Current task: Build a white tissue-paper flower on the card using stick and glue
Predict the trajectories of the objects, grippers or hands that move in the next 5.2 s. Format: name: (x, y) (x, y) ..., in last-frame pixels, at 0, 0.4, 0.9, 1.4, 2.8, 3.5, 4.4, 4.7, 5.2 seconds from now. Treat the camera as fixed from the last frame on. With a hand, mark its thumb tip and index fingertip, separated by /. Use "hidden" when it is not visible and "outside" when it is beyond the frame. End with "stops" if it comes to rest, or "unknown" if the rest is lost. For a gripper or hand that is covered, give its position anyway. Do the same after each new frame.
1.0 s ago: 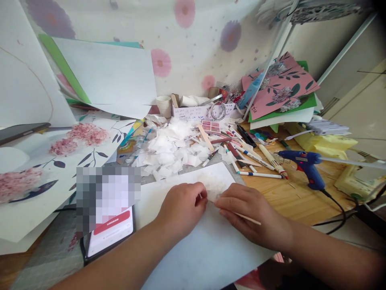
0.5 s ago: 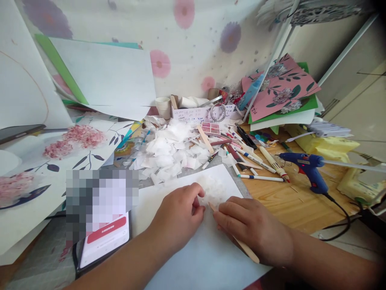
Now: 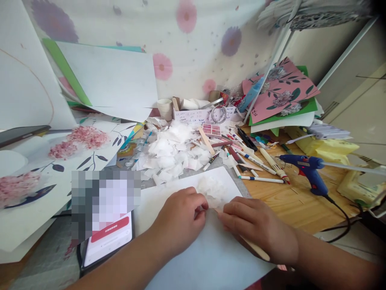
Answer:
pointed wooden craft stick: (242, 238) (227, 158) (178, 167) (211, 167) (229, 184) (217, 182) (240, 188) (231, 195) (213, 158)
white tissue square: hidden hidden hidden (199, 183) (206, 198) (208, 201) (206, 198) (206, 200) hidden
left hand: (197, 211)/(207, 215) (201, 225)/(208, 225) (207, 225)/(211, 223) (193, 185)/(195, 182) (196, 197)/(198, 203) (198, 205)/(204, 211) (195, 203)/(200, 201) (195, 205)/(201, 206) (191, 207)/(201, 209)
right hand: (229, 230)/(220, 224) (228, 155)/(230, 170) (182, 169)/(179, 171) (204, 186)/(208, 185) (216, 188)/(217, 200) (207, 184)/(211, 199) (225, 191)/(217, 192) (218, 199)/(214, 207) (207, 155)/(210, 169)

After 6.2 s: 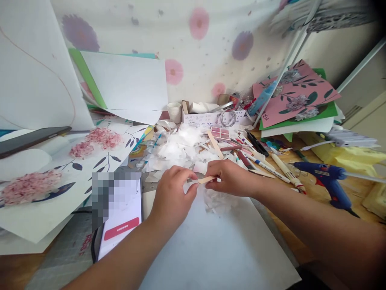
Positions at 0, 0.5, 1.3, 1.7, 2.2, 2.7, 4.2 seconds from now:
pointed wooden craft stick: (206, 180) (210, 173) (214, 177) (215, 181) (231, 180) (210, 169) (224, 170)
white tissue square: (198, 187) (205, 190) (212, 199) (209, 201) (216, 201) hidden hidden
left hand: (192, 184)/(196, 182) (194, 195)/(197, 202) (205, 202)/(209, 207) (203, 204)/(206, 204) (201, 208)/(214, 213) (199, 210)/(214, 215) (207, 204)/(212, 211)
right hand: (208, 185)/(210, 188) (215, 173)/(212, 174) (206, 180)/(210, 190) (209, 194)/(216, 204) (222, 183)/(225, 195) (213, 175)/(211, 174) (214, 174)/(217, 187)

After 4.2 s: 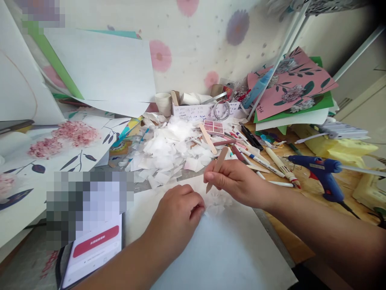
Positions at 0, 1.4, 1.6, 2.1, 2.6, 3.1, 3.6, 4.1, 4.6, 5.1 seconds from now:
pointed wooden craft stick: (217, 168) (221, 179) (222, 171) (233, 168) (254, 233) (249, 251) (264, 181) (195, 164) (240, 173) (236, 174)
white tissue square: (207, 201) (208, 202) (207, 204) (213, 206) (210, 210) (212, 213) hidden hidden hidden hidden
pink-tinted tissue square: (193, 164) (193, 164) (193, 164) (193, 164) (193, 164) (193, 164) (193, 164) (189, 162) (203, 189) (196, 185)
white tissue square: hidden hidden hidden hidden hidden hidden hidden hidden (212, 195) (209, 186)
left hand: (199, 206)/(204, 213) (197, 214)/(201, 207) (197, 214)/(202, 207) (199, 215)/(216, 206) (198, 213)/(206, 215) (191, 218)/(217, 218) (191, 219)/(210, 221) (192, 219)/(206, 214) (206, 198)/(206, 192) (195, 182)/(191, 197)
right hand: (205, 173)/(209, 188) (210, 183)/(212, 197) (210, 176)/(213, 190) (221, 172)/(222, 190) (239, 231)/(223, 223) (238, 244)/(221, 233) (244, 179)/(229, 178) (195, 167)/(194, 170) (215, 190)/(220, 191) (216, 188)/(222, 192)

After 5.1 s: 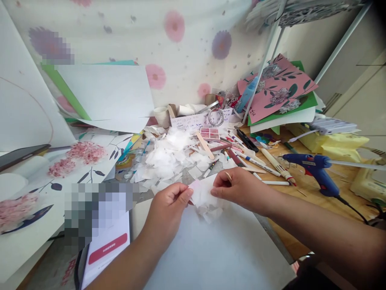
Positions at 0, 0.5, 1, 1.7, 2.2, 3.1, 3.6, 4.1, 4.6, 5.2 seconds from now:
pointed wooden craft stick: (229, 177) (236, 182) (263, 188) (240, 203) (242, 228) (246, 201) (243, 161) (189, 159) (225, 173) (241, 196)
pink-tinted tissue square: (195, 191) (184, 178) (175, 168) stops
white tissue square: (206, 190) (210, 198) (213, 207) (216, 211) (214, 213) (211, 212) hidden hidden hidden hidden
white tissue square: hidden hidden hidden hidden hidden hidden hidden hidden (202, 189) (209, 204)
left hand: (192, 187)/(190, 202) (204, 203)/(203, 192) (208, 208)/(202, 220) (208, 208)/(205, 216) (205, 217)/(214, 212) (200, 219)/(213, 209) (198, 221)/(216, 219) (197, 223)/(215, 221) (200, 197)/(197, 183) (203, 199)/(204, 203)
right hand: (212, 192)/(218, 195) (215, 201)/(223, 204) (249, 169)/(244, 193) (227, 204)/(229, 210) (230, 226)/(231, 234) (234, 199)/(231, 207) (228, 160)/(236, 174) (189, 163)/(191, 163) (208, 193)/(211, 191) (230, 193)/(228, 202)

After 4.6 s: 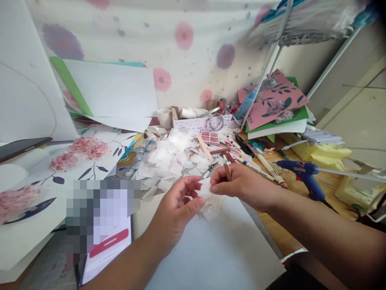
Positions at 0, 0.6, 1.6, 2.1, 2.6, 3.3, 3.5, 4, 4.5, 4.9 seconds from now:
pointed wooden craft stick: (227, 173) (241, 195) (241, 204) (244, 206) (239, 207) (250, 199) (239, 201) (254, 188) (183, 168) (199, 156)
pink-tinted tissue square: (177, 170) (177, 170) (177, 170) (177, 170) (177, 170) (177, 170) (177, 170) (177, 170) (182, 168) (186, 166)
white tissue square: (205, 188) (211, 203) (212, 208) (214, 210) (215, 212) (215, 212) (214, 211) hidden hidden hidden
left hand: (203, 195)/(200, 182) (204, 197)/(205, 202) (207, 199)/(207, 203) (208, 203)/(209, 209) (207, 207)/(211, 212) (205, 220)/(213, 226) (203, 218)/(212, 225) (200, 218)/(214, 216) (200, 223)/(206, 228) (196, 209)/(204, 207)
right hand: (211, 191)/(213, 190) (231, 192)/(229, 201) (232, 204)/(228, 209) (236, 206)/(231, 211) (230, 207)/(225, 212) (239, 200)/(234, 204) (230, 202)/(225, 204) (246, 183)/(244, 198) (182, 179)/(180, 170) (193, 169)/(196, 171)

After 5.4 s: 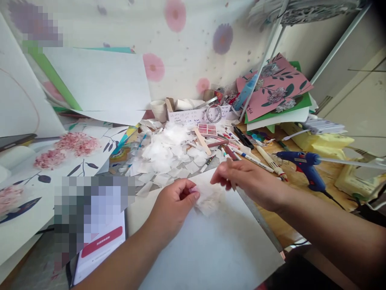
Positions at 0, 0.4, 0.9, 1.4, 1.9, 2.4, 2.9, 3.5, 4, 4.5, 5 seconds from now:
pointed wooden craft stick: (232, 177) (235, 181) (226, 194) (226, 194) (242, 178) (229, 190) (229, 199) (236, 189) (242, 209) (235, 187) (236, 187)
pink-tinted tissue square: (203, 192) (208, 199) (207, 201) (204, 201) (204, 200) (207, 202) (205, 202) (207, 203) stops
left hand: (200, 192)/(198, 196) (204, 194)/(205, 202) (199, 195)/(203, 199) (198, 199)/(202, 195) (199, 195)/(199, 199) (199, 205)/(204, 211) (197, 205)/(205, 197) (194, 207)/(208, 208) stops
right hand: (217, 170)/(215, 185) (227, 176)/(226, 195) (213, 195)/(214, 203) (216, 194)/(216, 202) (233, 173)/(232, 191) (222, 190)/(221, 198) (218, 201)/(216, 205) (228, 188)/(225, 196) (233, 212)/(224, 211) (229, 186)/(225, 192) (228, 186)/(225, 194)

